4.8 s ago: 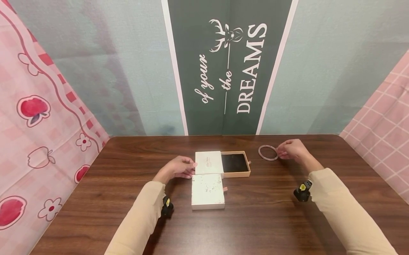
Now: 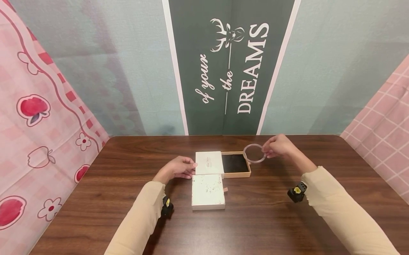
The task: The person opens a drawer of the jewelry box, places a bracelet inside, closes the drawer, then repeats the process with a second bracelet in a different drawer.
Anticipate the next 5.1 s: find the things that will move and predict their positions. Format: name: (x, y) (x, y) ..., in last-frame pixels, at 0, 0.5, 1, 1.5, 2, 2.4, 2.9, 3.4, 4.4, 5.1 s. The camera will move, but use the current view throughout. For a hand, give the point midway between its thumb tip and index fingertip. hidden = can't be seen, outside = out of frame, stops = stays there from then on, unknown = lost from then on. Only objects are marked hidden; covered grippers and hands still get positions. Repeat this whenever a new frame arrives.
pale pink bangle bracelet: (254, 154) (248, 156) (246, 159) (245, 159) (243, 160) (241, 161) (239, 162) (238, 162) stops
right hand: (269, 151) (261, 153) (257, 153) (257, 153) (256, 153) (256, 155) (254, 156) stops

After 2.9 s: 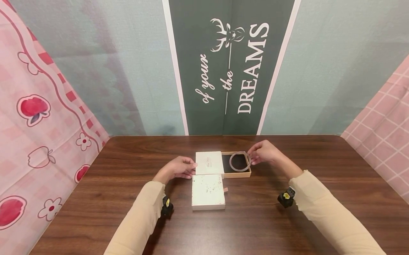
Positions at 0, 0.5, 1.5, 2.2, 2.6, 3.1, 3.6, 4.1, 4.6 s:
right hand: (254, 156) (253, 157) (253, 158) (253, 159) (256, 157) (257, 161) (254, 164) stops

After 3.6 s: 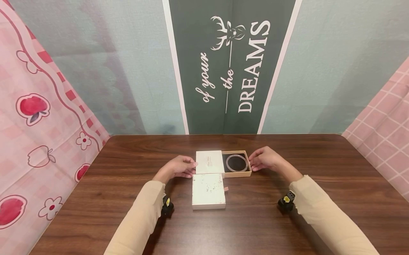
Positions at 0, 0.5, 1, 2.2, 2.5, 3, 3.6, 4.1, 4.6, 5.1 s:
pale pink bangle bracelet: (236, 162) (236, 162) (236, 162) (234, 162) (234, 162) (233, 162) (230, 162) (229, 163) stops
tan jewelry box drawer with black lining: (236, 164) (236, 164) (236, 163) (235, 163) (235, 164) (234, 164) (232, 164) (231, 163) stops
right hand: (255, 163) (254, 164) (254, 164) (253, 163) (253, 163) (251, 162) (247, 163) (244, 162) (241, 162) (238, 163)

